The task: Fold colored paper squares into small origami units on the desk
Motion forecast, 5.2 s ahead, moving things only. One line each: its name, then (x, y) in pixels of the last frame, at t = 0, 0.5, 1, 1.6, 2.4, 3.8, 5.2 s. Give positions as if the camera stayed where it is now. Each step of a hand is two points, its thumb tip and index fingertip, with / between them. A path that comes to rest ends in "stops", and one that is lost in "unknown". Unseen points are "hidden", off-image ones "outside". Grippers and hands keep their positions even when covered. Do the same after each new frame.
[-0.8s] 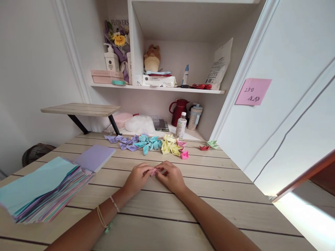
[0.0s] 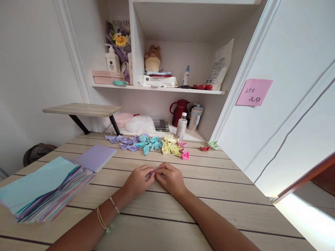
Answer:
pink origami paper unit: (154, 172) (153, 170) (151, 171) (153, 173) (158, 167) (154, 169) (193, 144)
left hand: (153, 175)/(158, 174) (150, 173)/(155, 164) (153, 175)/(155, 161) (149, 172)/(151, 156) (157, 175)/(157, 163) (154, 168)/(154, 169) (151, 166)/(153, 163)
right hand: (158, 174)/(155, 174) (160, 171)/(158, 171) (157, 174)/(155, 174) (157, 174)/(154, 173) (160, 167)/(159, 167) (157, 171)/(156, 169) (101, 184)/(95, 174)

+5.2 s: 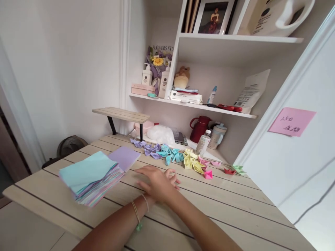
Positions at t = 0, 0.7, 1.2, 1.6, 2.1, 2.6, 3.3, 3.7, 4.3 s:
light blue paper square: (89, 170) (91, 171) (140, 162) (175, 172) (176, 172) (181, 168) (175, 165) (177, 164) (179, 164)
right hand: (138, 182)/(133, 171) (100, 189)/(103, 182) (157, 168)/(152, 168) (187, 176)/(187, 177) (183, 181)/(185, 175) (185, 176)/(184, 173) (178, 185)/(174, 171) (184, 175)/(183, 176) (181, 178)/(178, 174)

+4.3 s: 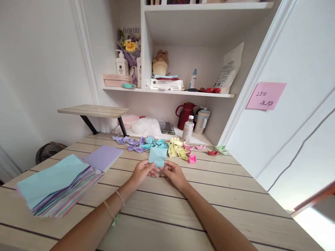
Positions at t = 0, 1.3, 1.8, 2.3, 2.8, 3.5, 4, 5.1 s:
light blue paper square: (158, 156) (157, 164) (161, 168) (160, 172) (160, 178) (161, 179) (159, 169) (158, 166)
right hand: (161, 170)/(158, 166) (163, 165)/(161, 167) (161, 168)/(162, 171) (161, 171)/(161, 160) (163, 176)/(156, 169) (161, 174)/(156, 170) (165, 169)/(161, 164) (165, 165)/(166, 164)

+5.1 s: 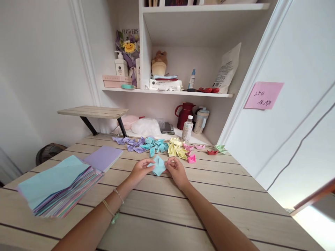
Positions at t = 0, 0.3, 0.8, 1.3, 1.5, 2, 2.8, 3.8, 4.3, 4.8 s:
left hand: (156, 168)/(154, 164) (157, 172)/(155, 162) (156, 169)/(155, 169) (155, 165)/(157, 166) (155, 165)/(156, 164) (154, 165)/(153, 162) (155, 170)/(153, 167) (154, 170)/(157, 162) (156, 168)/(159, 160) (157, 167)/(155, 156)
right hand: (165, 164)/(166, 164) (160, 171)/(159, 162) (161, 168)/(163, 155) (164, 164)/(164, 160) (164, 165)/(162, 163) (160, 170)/(160, 159) (161, 168)/(158, 164) (163, 170)/(159, 163) (166, 164)/(164, 162) (160, 168)/(162, 164)

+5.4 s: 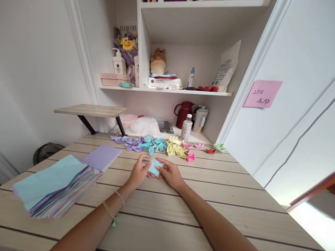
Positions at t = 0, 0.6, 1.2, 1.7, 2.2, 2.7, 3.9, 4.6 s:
light blue paper square: (154, 167) (156, 161) (158, 168) (157, 171) (155, 156) (153, 162) (156, 161) (154, 173)
left hand: (153, 163)/(151, 159) (154, 165)/(153, 160) (155, 165)/(155, 159) (156, 166)/(155, 166) (155, 162)/(151, 164) (156, 166)/(152, 157) (154, 163)/(154, 164) (157, 168)/(156, 168)
right hand: (157, 169)/(155, 160) (163, 163)/(158, 160) (163, 162)/(161, 158) (160, 165)/(158, 160) (161, 163)/(161, 163) (161, 165)/(159, 163) (163, 162)/(158, 161) (159, 168)/(156, 168)

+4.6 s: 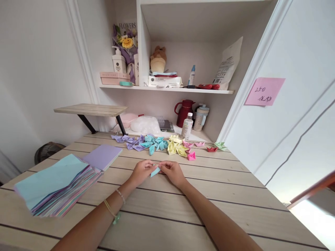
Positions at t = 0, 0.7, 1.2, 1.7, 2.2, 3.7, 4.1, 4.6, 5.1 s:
light blue paper square: (155, 172) (163, 169) (159, 167) (158, 166) (158, 168) (156, 166) (154, 167) (155, 165) (152, 167)
left hand: (158, 167)/(157, 167) (164, 173)/(160, 171) (159, 166)/(157, 165) (157, 164)/(155, 163) (159, 166)/(159, 167) (155, 164)/(157, 164) (155, 169)/(159, 164) (153, 168)/(156, 160) (155, 170)/(157, 161)
right hand: (159, 167)/(157, 167) (164, 160)/(163, 167) (161, 162)/(156, 163) (159, 167)/(155, 162) (162, 167)/(157, 165) (162, 165)/(160, 167) (160, 168)/(159, 169) (162, 167)/(160, 168) (159, 169)/(157, 170)

